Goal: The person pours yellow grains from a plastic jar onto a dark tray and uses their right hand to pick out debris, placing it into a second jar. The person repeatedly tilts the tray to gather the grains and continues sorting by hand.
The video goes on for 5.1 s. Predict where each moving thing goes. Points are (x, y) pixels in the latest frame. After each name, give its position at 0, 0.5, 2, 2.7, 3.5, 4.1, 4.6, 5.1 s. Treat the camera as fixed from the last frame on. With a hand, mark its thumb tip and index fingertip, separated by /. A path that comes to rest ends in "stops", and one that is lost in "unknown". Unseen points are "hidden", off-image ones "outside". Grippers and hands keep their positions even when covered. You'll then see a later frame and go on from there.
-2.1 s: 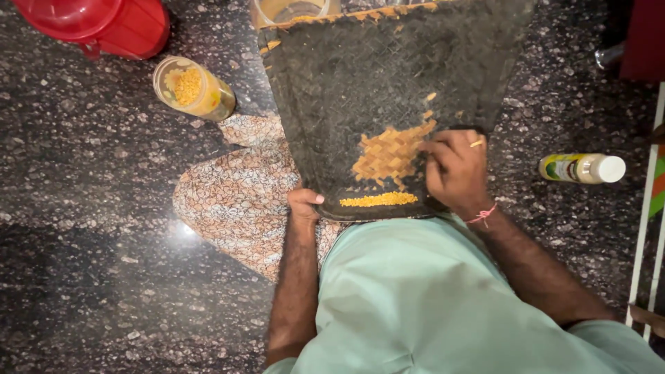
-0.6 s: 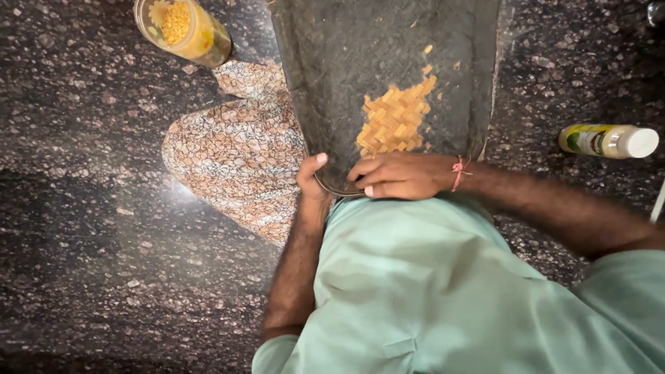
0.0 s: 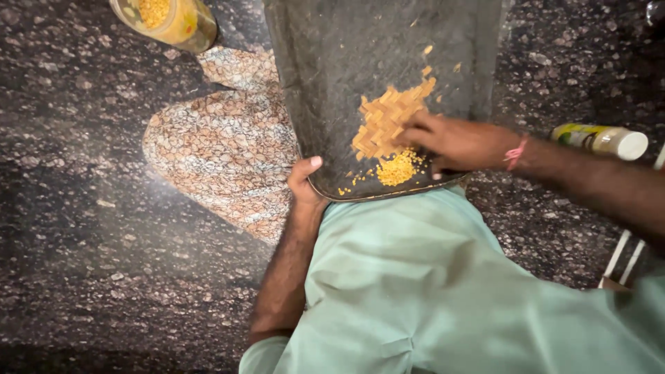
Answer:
dark winnowing tray: (384, 83) (390, 87) (355, 94) (357, 90) (372, 84) stops
small batch of yellow lentils: (396, 169) (393, 186) (381, 169) (381, 169) (363, 177) (376, 150) (368, 85) (363, 82)
left hand: (315, 157)/(334, 127) (315, 154)/(336, 130) (282, 183)/(296, 151) (287, 174)/(300, 152) (292, 173)/(311, 147) (294, 171)/(306, 137) (294, 176)/(306, 139) (297, 178)/(303, 133)
right hand: (431, 175)/(397, 142) (410, 187)/(380, 188) (375, 19)/(361, 26) outside (384, 167)/(366, 164) (406, 144)/(368, 142) (398, 157)/(344, 137) (398, 170)/(343, 140)

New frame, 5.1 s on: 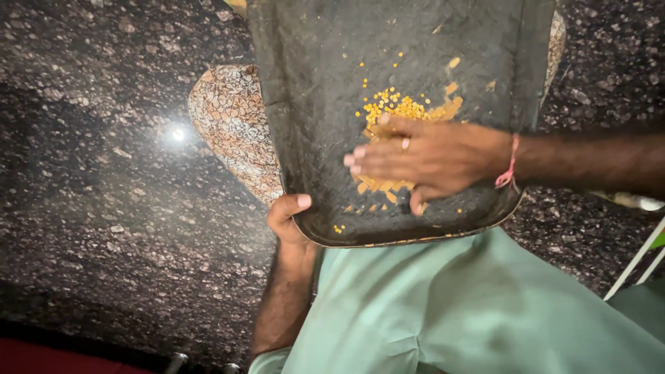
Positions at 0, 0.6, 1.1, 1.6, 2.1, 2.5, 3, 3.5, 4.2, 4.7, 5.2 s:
dark winnowing tray: (400, 109) (400, 105) (399, 90) (393, 91) (400, 98) (397, 97) (399, 93) (403, 92) (410, 104) (404, 105) (400, 108)
small batch of yellow lentils: (395, 108) (389, 100) (412, 52) (413, 38) (413, 42) (406, 36) (422, 37) (426, 33) (416, 37) (419, 25) (422, 13)
left hand: (299, 200)/(316, 147) (299, 198)/(319, 146) (300, 195)/(318, 153) (297, 194)/(314, 150) (302, 195)/(320, 148) (303, 194)/(319, 146) (304, 192)/(321, 144) (303, 190)/(319, 149) (302, 189)/(329, 156) stops
right hand: (410, 218)/(357, 170) (414, 192)/(367, 144) (392, 187)/(343, 120) (469, 80)/(438, 95) (477, 38)/(436, 51) (456, 39)/(410, 68) (441, 78)/(401, 87) (430, 89)/(400, 94) outside (426, 110)/(405, 4) (405, 97)/outside

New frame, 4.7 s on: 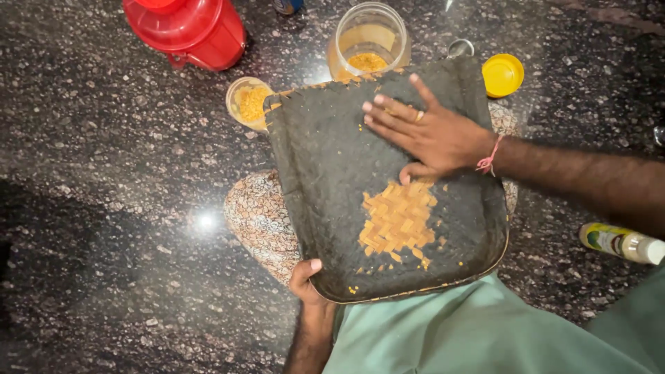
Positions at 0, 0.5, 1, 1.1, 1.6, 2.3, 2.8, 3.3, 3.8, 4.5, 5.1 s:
dark winnowing tray: (389, 184) (385, 186) (383, 182) (386, 181) (380, 165) (375, 161) (379, 162) (377, 160) (373, 157) stops
small batch of yellow lentils: (384, 130) (385, 122) (386, 115) (387, 109) (365, 75) (358, 57) (355, 50) (357, 50) (359, 50) (363, 47) (366, 44)
left hand: (311, 262)/(331, 230) (312, 263)/(330, 229) (311, 258)/(330, 225) (312, 253)/(333, 223) (292, 228)/(314, 199) (285, 220)/(308, 192) (285, 219)/(308, 194) (283, 216)/(304, 191) (283, 213)/(306, 189) stops
right hand: (397, 186)/(368, 120) (381, 178)/(358, 111) (396, 150)/(401, 100) (383, 133)/(390, 90) (360, 72)/(365, 34) (368, 116)/(336, 61) (367, 88)/(341, 29) (368, 96)/(346, 48) (372, 74)/(351, 40) (364, 83)/(343, 41) (383, 100)/(348, 72)

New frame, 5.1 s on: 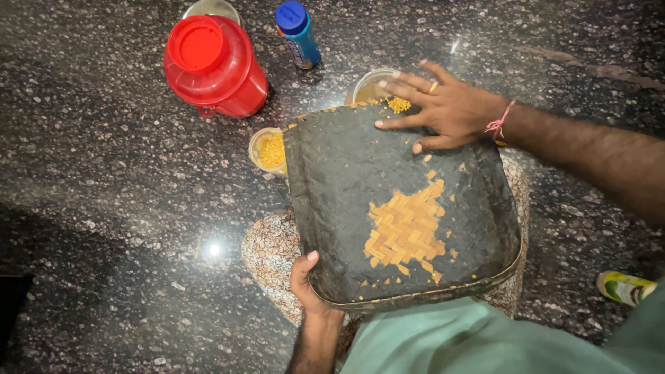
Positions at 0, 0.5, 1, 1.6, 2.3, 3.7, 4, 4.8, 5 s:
dark winnowing tray: (400, 204) (403, 203) (400, 200) (397, 199) (396, 202) (441, 198) (444, 198) (397, 234) (394, 229)
small batch of yellow lentils: (398, 104) (401, 96) (399, 97) (399, 102) (380, 104) hidden hidden hidden hidden
left hand: (310, 254)/(335, 230) (311, 255)/(335, 230) (309, 254)/(331, 233) (312, 255)/(334, 235) (312, 253)/(334, 231) (365, 259)/(371, 230) (354, 234)/(362, 228) (335, 273)/(339, 276) (331, 269)/(332, 267)
right hand: (412, 152)/(381, 126) (400, 137)/(377, 96) (404, 138)/(375, 108) (400, 109)/(402, 63) (366, 118)/(393, 66) (570, 169)/(558, 149) (573, 178)/(577, 148) (363, 194)/(364, 153) (366, 186)/(367, 152)

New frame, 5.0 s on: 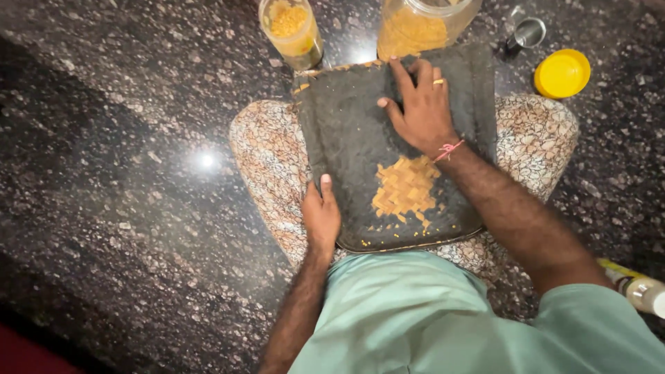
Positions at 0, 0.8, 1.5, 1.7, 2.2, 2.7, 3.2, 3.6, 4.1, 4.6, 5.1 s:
flower-printed plastic jar: (292, 31) (292, 31) (292, 31) (288, 29) (285, 39) (300, 27) (350, 65) (359, 75) (316, 36) (268, 32) (266, 39)
large batch of yellow lentils: (289, 21) (289, 21) (289, 21) (287, 22) (283, 32) (309, 32) (380, 141) (404, 167) (407, 176) (411, 186) (403, 175)
left hand: (325, 177)/(325, 176) (330, 176)/(313, 172) (308, 56)/(242, 45) (319, 42)/(252, 29) (310, 43)/(255, 27) (337, 56)/(284, 11) (365, 109)/(381, 99) (362, 98)/(379, 76) (328, 65)/outside (287, 24)/(226, 31) (292, 56)/(229, 57)
right hand: (383, 99)/(396, 59) (396, 91)/(398, 70) (381, 121)/(395, 80) (380, 120)/(394, 79) (384, 115)/(393, 84) (410, 99)/(402, 89) (423, 90)/(402, 97) (428, 91)/(401, 99) (419, 98)/(401, 104) (382, 170)/(372, 127) (377, 129)/(385, 80)

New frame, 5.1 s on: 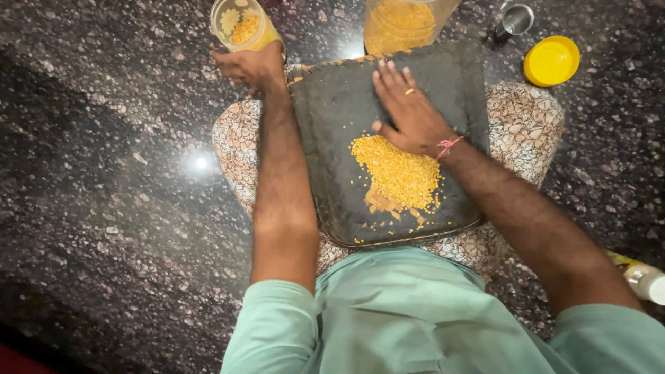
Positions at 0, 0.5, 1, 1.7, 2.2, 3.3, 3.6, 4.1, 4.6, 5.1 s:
dark winnowing tray: (390, 145) (392, 138) (397, 136) (440, 110) (437, 116) (414, 141) (422, 139) (424, 144) (424, 145) (429, 148)
large batch of yellow lentils: (400, 171) (388, 173) (388, 167) (410, 206) (432, 197) (415, 196) (416, 197) (429, 171) (422, 175) (427, 169)
left hand: (277, 45)/(209, 50) (333, 222)/(313, 202) (338, 223)/(336, 187) (343, 203)/(342, 156) (339, 189)/(347, 151) (333, 190)/(354, 171) (334, 190)/(359, 174) (332, 191)/(355, 172) (332, 199)/(356, 187) (336, 199)/(358, 189)
right hand: (372, 125)/(377, 72) (419, 180)/(425, 152) (401, 139)/(401, 133) (533, 158)/(549, 129) (511, 152)/(527, 125) (441, 224)/(432, 221) (430, 202)/(416, 197) (411, 231)/(392, 218) (463, 166)/(446, 158) (449, 113)/(443, 105)

